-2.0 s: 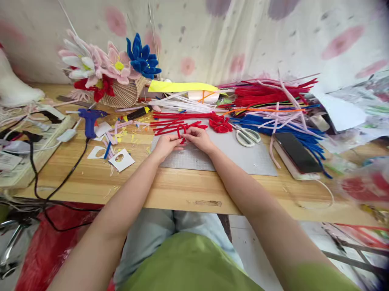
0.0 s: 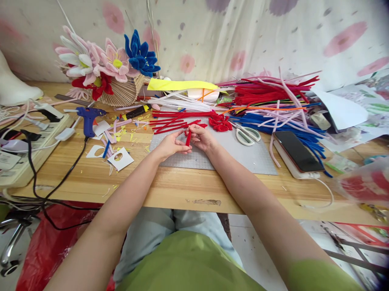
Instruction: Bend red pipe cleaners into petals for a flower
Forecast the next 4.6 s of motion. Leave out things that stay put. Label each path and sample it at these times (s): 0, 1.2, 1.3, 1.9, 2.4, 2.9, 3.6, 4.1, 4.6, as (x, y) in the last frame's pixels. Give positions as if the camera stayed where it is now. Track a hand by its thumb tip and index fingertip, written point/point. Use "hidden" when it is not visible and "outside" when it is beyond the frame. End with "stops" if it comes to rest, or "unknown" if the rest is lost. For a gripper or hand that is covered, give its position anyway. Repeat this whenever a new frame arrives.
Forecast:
short red pipe cleaner: (188, 138) (196, 135) (195, 136) (195, 136) (195, 136) hidden hidden hidden hidden
short red pipe cleaner: (168, 130) (168, 130) (173, 128) (171, 115) (181, 121) (182, 128) (182, 132) (186, 132) (189, 133)
left hand: (192, 148)/(187, 130) (163, 129)/(163, 130) (163, 130)/(163, 129) (160, 126)/(159, 126) (172, 126)/(173, 125) (183, 137)/(183, 137) (187, 143)/(185, 143) (184, 144)/(187, 142) (188, 146)/(189, 144)
right hand: (187, 127)/(192, 130) (202, 121)/(203, 125) (202, 122)/(203, 125) (200, 122)/(199, 116) (197, 121)/(195, 120) (185, 128)/(188, 130) (184, 129)/(187, 130) (189, 125)/(183, 127) (189, 123)/(186, 129)

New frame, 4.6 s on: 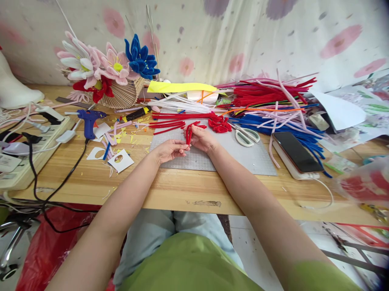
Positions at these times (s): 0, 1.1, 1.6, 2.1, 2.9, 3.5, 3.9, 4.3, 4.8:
short red pipe cleaner: (167, 130) (167, 130) (167, 130) (167, 130) (171, 129) (161, 112) (181, 123) (180, 125) (181, 133)
left hand: (188, 147)/(189, 146) (191, 148)/(190, 147) (191, 150)/(190, 148) (193, 151)/(190, 149) (172, 133)/(172, 131) (148, 124)/(150, 124) (170, 129)/(172, 128) (176, 133)/(177, 136) (186, 141)/(185, 142)
right hand: (188, 125)/(186, 131) (189, 125)/(189, 130) (188, 126)/(189, 129) (188, 129)/(191, 131) (197, 120)/(198, 123) (207, 121)/(207, 116) (192, 123)/(191, 121) (181, 127)/(183, 134) (178, 135)/(186, 139)

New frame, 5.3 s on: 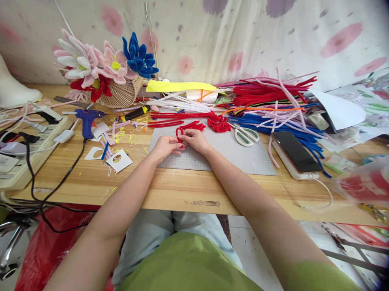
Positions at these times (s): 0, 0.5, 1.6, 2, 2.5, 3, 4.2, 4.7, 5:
short red pipe cleaner: (179, 133) (183, 135) (190, 138) (194, 135) (194, 136) hidden hidden hidden hidden
short red pipe cleaner: hidden hidden (169, 125) (169, 125) (173, 131) (173, 123) (176, 127) (179, 126) (180, 129)
left hand: (186, 145)/(184, 144) (187, 145)/(186, 144) (188, 142)/(188, 140) (167, 129)/(168, 122) (163, 131)/(166, 133) (160, 125)/(162, 125) (171, 130)/(171, 120) (173, 132)/(175, 131) (175, 132)/(177, 133)
right hand: (176, 136)/(183, 140) (184, 127)/(180, 132) (186, 120)/(194, 127) (199, 118)/(199, 123) (206, 118)/(206, 117) (193, 124)/(190, 115) (193, 122)/(190, 120) (187, 125)/(188, 129) (182, 133)/(186, 133)

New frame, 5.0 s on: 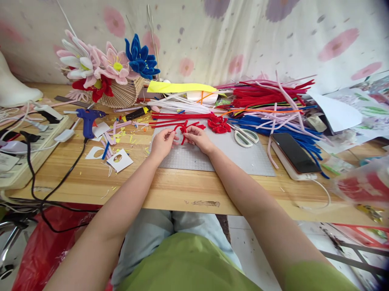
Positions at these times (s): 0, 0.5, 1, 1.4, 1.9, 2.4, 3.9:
short red pipe cleaner: (181, 129) (181, 135) (180, 135) (180, 135) (179, 135) (184, 137) (188, 140)
left hand: (175, 133)/(177, 133) (185, 140)/(183, 139) (187, 143)/(185, 139) (187, 144)/(185, 141) (189, 146)/(185, 143) (188, 147)/(188, 143) (190, 148)/(190, 143)

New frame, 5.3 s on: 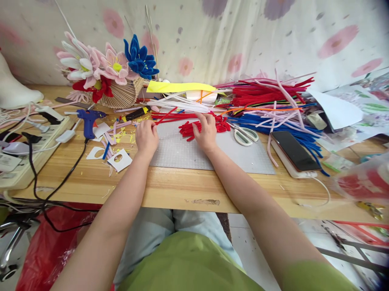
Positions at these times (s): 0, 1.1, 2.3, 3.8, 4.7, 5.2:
short red pipe cleaner: (165, 116) (180, 132) (182, 133) (192, 136) (192, 137) hidden
long red pipe cleaner: hidden (179, 118) (179, 118) (179, 118) (179, 118) (153, 77)
left hand: (155, 127)/(157, 126) (185, 139)/(184, 142) (185, 141)/(185, 143) (176, 131)/(177, 129) (153, 124)/(156, 123) (142, 109)/(145, 110)
right hand: (194, 124)/(193, 114) (182, 131)/(185, 133) (186, 128)/(183, 127) (192, 122)/(196, 125) (195, 127)/(198, 122) (191, 133)/(193, 124)

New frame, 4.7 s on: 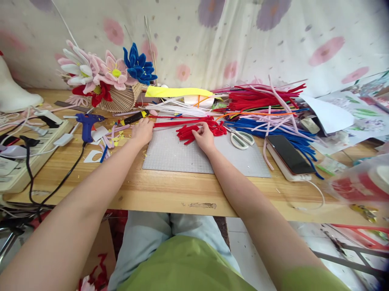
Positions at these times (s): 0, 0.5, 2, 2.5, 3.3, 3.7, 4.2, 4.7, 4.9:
long red pipe cleaner: (177, 122) (152, 83) (172, 124) (175, 128) (174, 132) (181, 139) (183, 142) stops
left hand: (151, 128)/(154, 127) (141, 113)/(144, 114) (173, 137)/(173, 138) (176, 148)/(177, 135) (178, 150)/(176, 134) (179, 154)/(182, 140) (180, 156)/(181, 139) stops
right hand: (193, 131)/(195, 126) (189, 137)/(191, 128) (170, 143)/(175, 148) (171, 143)/(176, 142) (171, 146)/(169, 142) (181, 133)/(179, 135) (190, 121)/(187, 129) (193, 119)/(189, 128) (193, 119)/(190, 129)

